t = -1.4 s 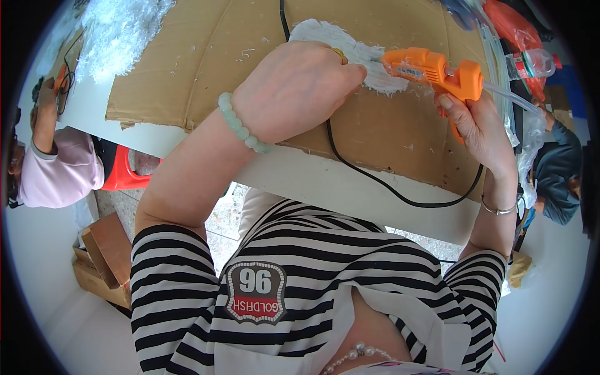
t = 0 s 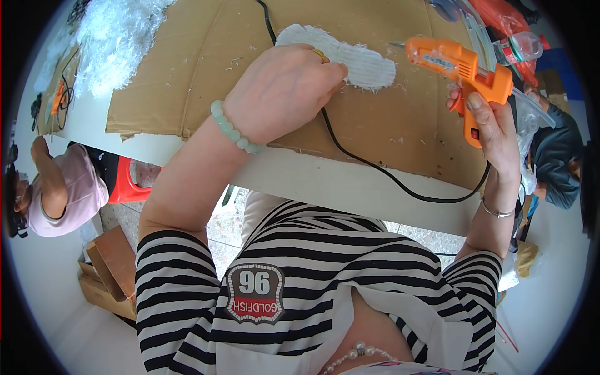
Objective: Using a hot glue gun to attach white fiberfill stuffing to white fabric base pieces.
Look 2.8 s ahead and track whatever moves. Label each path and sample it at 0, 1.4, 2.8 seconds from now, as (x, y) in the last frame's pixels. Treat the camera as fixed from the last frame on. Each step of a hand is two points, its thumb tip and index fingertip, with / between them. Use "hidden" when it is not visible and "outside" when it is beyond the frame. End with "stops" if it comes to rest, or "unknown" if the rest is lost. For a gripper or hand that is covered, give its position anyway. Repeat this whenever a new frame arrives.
orange hot glue gun: (461, 69) (429, 99) (429, 99)
left hand: (329, 84)/(335, 75) (329, 81)/(319, 81) (334, 83)/(340, 73)
right hand: (473, 95)/(456, 77) (361, 45)/(367, 43) (385, 56)/(359, 50)

